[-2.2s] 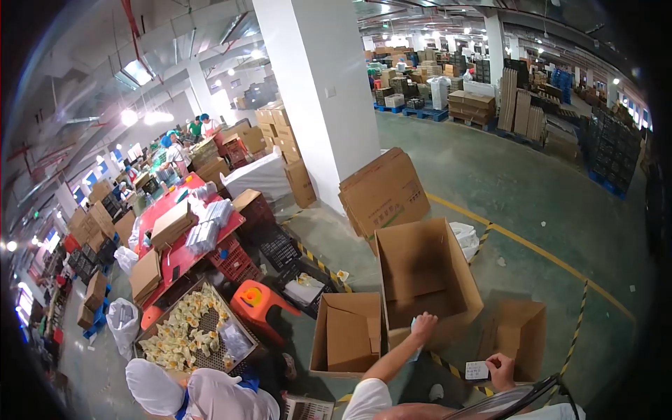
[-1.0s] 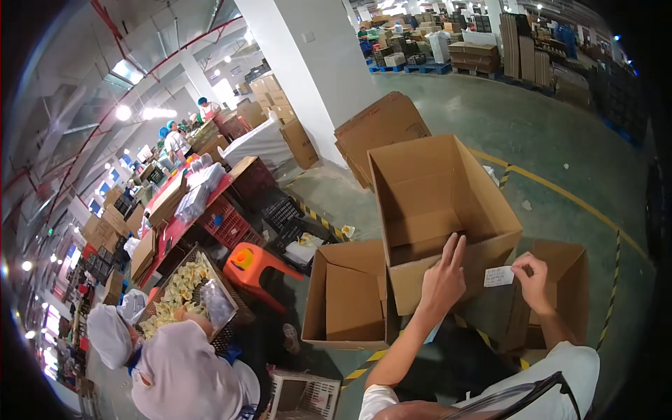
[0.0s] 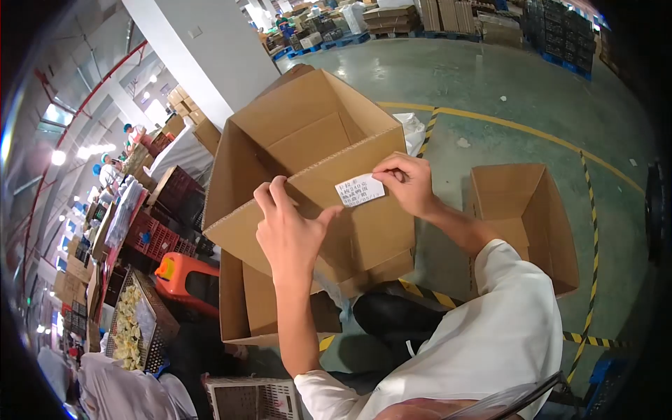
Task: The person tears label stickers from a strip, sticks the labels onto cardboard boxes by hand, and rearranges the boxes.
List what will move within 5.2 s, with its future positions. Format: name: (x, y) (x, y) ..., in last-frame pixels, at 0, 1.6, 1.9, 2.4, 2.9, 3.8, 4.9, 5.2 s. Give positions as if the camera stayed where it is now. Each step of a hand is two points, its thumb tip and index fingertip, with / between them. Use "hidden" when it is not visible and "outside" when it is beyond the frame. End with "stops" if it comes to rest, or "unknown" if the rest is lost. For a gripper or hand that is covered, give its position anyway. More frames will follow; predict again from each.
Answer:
large open cardboard box: (313, 189) (326, 174) (326, 174) (326, 174) (336, 170) (555, 174) (558, 193) (558, 193)
light blue label backing strip: (334, 294) outside outside outside outside outside hidden hidden
right hand: (377, 174)/(378, 172) (588, 303)/(595, 300) (624, 318)/(629, 315) (403, 193)/(391, 164) (333, 140)/(330, 133) (611, 269)/(602, 256) unknown

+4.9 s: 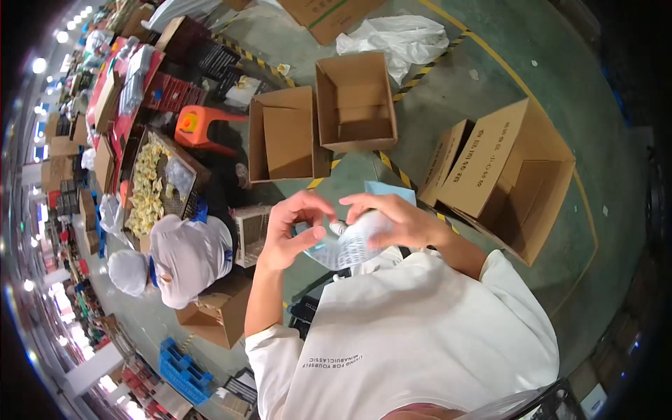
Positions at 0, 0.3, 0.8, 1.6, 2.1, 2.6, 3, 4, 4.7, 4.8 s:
light blue label backing strip: (352, 239) (326, 250) (320, 224) (310, 222) (304, 215) (341, 194) (348, 183) (363, 166) stops
white handwritten label sticker: hidden (318, 254) (310, 217) (317, 220) (283, 234) (358, 174) (384, 152) (379, 146) (384, 143) (384, 143)
left hand: (326, 234)/(329, 212) (296, 241)/(298, 234) (264, 200)/(276, 194) (286, 204)/(296, 203) (279, 195)/(287, 194) (336, 192)/(330, 194) (362, 183)/(358, 181) (379, 154)/(379, 149) stops
right hand: (365, 253)/(345, 202) (351, 252)/(343, 246) (327, 225)/(324, 221) (326, 225)/(320, 210) (315, 243)/(307, 238) (381, 174)/(379, 171) (393, 154)/(394, 148) (387, 147)/(387, 146) (391, 144)/(391, 143) (391, 143)/(391, 143)

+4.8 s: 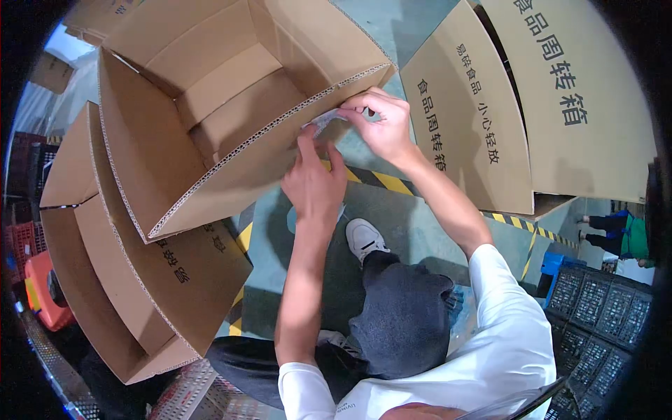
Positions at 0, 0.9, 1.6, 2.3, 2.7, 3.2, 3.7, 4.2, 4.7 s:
small open cardboard box: (237, 105) (237, 105) (237, 105) (237, 105) (237, 105) (237, 105) (196, 106) (208, 106) (219, 104)
open cardboard box with loose bottom flap: (131, 260) (131, 260) (131, 260) (131, 260) (131, 260) (131, 260) (131, 260) (114, 255) (126, 243)
light blue label backing strip: (304, 217) (315, 215) (338, 206) (346, 207) (351, 205) (346, 209) (242, 386) (193, 374) (213, 352)
white handwritten label sticker: (327, 120) (321, 117) (317, 121) (315, 119) (314, 116) (314, 116) (291, 152) (344, 112) (342, 107)
left hand: (328, 146)/(316, 129) (311, 124)/(297, 139) (319, 134)/(305, 145) (315, 130)/(302, 143) (306, 134)/(297, 152) (315, 186)/(312, 205) (203, 400)/(168, 394) (132, 349)/(121, 355) (179, 351)/(169, 353)
right hand: (346, 112)/(347, 108) (341, 114)/(365, 107) (339, 129)/(348, 120) (329, 124)/(347, 120) (334, 123)/(350, 119) (366, 126)/(373, 116) (191, 264)/(142, 245) (229, 193)/(222, 190) (272, 364)/(270, 351)

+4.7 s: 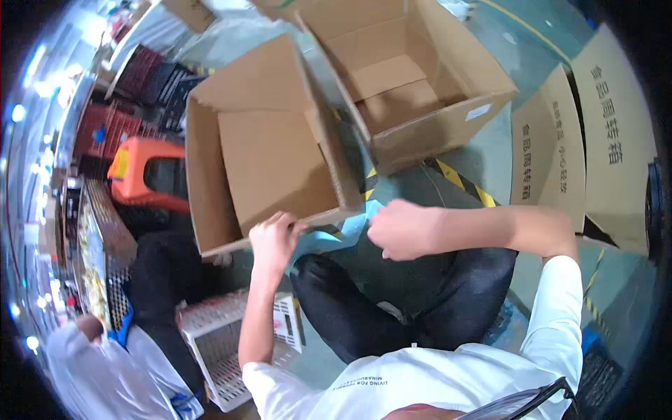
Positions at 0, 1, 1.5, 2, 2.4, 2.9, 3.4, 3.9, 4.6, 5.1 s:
light blue label backing strip: (336, 236) (276, 306) (319, 316) (332, 306) (341, 263) (344, 247) (339, 251) (341, 246) (346, 247) (350, 247)
white handwritten label sticker: hidden (279, 302) (317, 303) (345, 274) (318, 233) (319, 216) (313, 216) (319, 210) stops
left hand: (304, 225)/(293, 223) (149, 237)/(135, 222) (323, 304)/(316, 295) (306, 289)/(316, 291) (322, 243)/(324, 238) (318, 221)/(323, 221) (305, 214)/(318, 220) (306, 213)/(318, 220) (321, 213)/(319, 221) (315, 214)/(317, 219)
right hand: (391, 251)/(394, 239) (301, 331)/(291, 312) (330, 304)/(326, 291) (363, 268)/(362, 266) (329, 228)/(329, 224) (327, 217)/(327, 212) (325, 216)/(324, 213) (338, 207)/(348, 205) (333, 210)/(346, 209) (333, 211)/(350, 212)

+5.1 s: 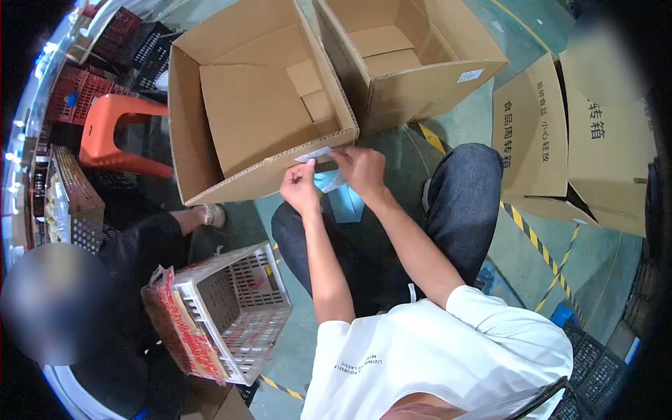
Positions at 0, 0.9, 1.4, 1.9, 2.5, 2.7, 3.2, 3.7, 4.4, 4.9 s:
large open cardboard box: (607, 136) (607, 136) (607, 136) (624, 135) (607, 66) outside outside outside outside outside
small open cardboard box: (407, 58) (396, 15) (370, 73) (407, 88) stops
light blue label backing strip: (342, 194) (472, 114) (383, 149) (582, 157) (500, 248) (471, 235) (484, 273) hidden hidden outside
left hand: (307, 160)/(308, 165) (469, 78)/(447, 47) (417, 135)/(413, 140) (567, 110)/(553, 120) (328, 294)/(331, 296) (390, 302)/(382, 297) (384, 374)/(375, 361) unknown
right hand: (328, 154)/(344, 157) (564, 139)/(561, 154) (627, 193)/(622, 198) unknown

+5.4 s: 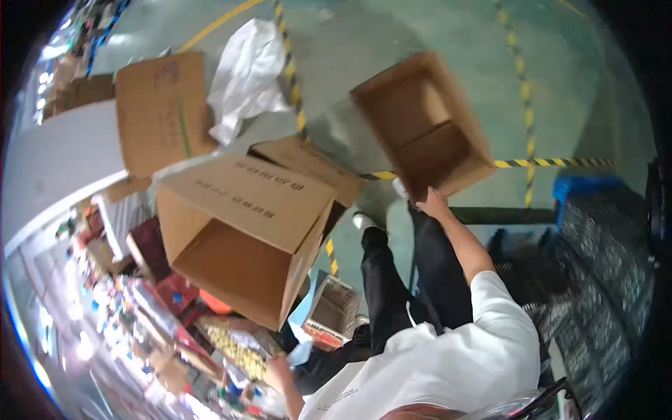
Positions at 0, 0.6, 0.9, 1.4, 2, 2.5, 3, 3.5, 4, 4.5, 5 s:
small open cardboard box: (422, 126) (389, 122) (351, 114) (325, 140) stops
light blue label backing strip: (301, 320) (363, 318) (360, 312) (321, 356) (400, 330) (362, 286) (373, 329) (452, 329) (546, 294) (573, 270) (592, 275)
left hand: (281, 354)/(282, 359) (375, 340)/(377, 341) (369, 336)/(371, 336) (354, 326)/(348, 310) (362, 366)/(350, 366) outside unknown
right hand: (419, 205)/(431, 187) (377, 161)/(376, 153) (353, 161)/(348, 155) (357, 262)/(332, 244) (422, 280)/(410, 281) (328, 288)/(323, 289) (361, 333)/(358, 331) (447, 332)/(443, 330) (543, 299)/(534, 302) (572, 275)/(564, 276) (599, 270)/(592, 268)

